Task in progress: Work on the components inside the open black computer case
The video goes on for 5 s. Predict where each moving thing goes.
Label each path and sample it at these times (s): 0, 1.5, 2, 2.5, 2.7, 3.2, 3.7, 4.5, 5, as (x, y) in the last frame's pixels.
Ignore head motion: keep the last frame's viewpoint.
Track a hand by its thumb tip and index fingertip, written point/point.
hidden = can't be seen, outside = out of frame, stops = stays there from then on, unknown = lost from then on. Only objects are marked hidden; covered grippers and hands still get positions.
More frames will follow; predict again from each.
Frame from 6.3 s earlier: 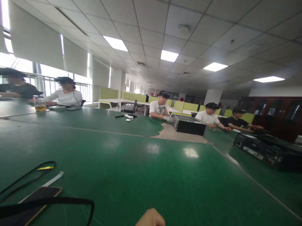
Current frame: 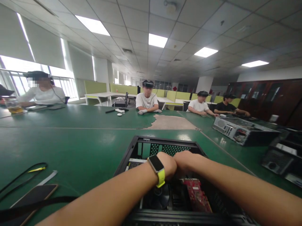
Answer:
black computer case with red card: (168, 185) (165, 184) (169, 173) (147, 116) stops
black computer case with teal fan: (284, 160) (284, 160) (284, 160) (284, 160) (219, 164) (218, 177) (175, 201) (174, 196) (175, 200)
left hand: (168, 182)/(171, 179) (160, 178)/(164, 172) (166, 169)/(165, 161) (159, 156)/(151, 165) (148, 163)/(139, 174) (159, 151)/(150, 161) (169, 195)/(175, 194) (163, 184)/(165, 182) unknown

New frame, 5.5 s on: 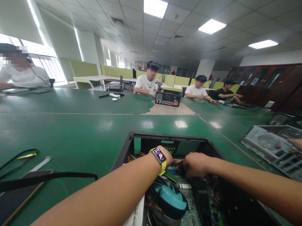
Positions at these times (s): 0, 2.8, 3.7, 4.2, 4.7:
black computer case with teal fan: (177, 182) (151, 93) stops
silver computer case with red fan card: (275, 149) (212, 169) (203, 177) (185, 175) (180, 169)

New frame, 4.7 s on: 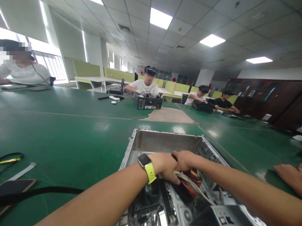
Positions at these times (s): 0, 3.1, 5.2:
silver computer case with red fan card: (177, 183) (184, 192) (184, 192)
left hand: (182, 186)/(173, 171) (137, 168)/(120, 164) (179, 187)/(174, 172)
right hand: (173, 173)/(172, 158) (223, 146)/(227, 153) unknown

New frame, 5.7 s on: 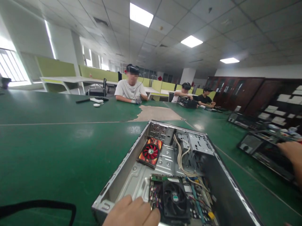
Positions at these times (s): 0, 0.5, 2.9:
black computer case with red card: (269, 154) (269, 154) (232, 157)
silver computer case with red fan card: (169, 166) (160, 149) (145, 101)

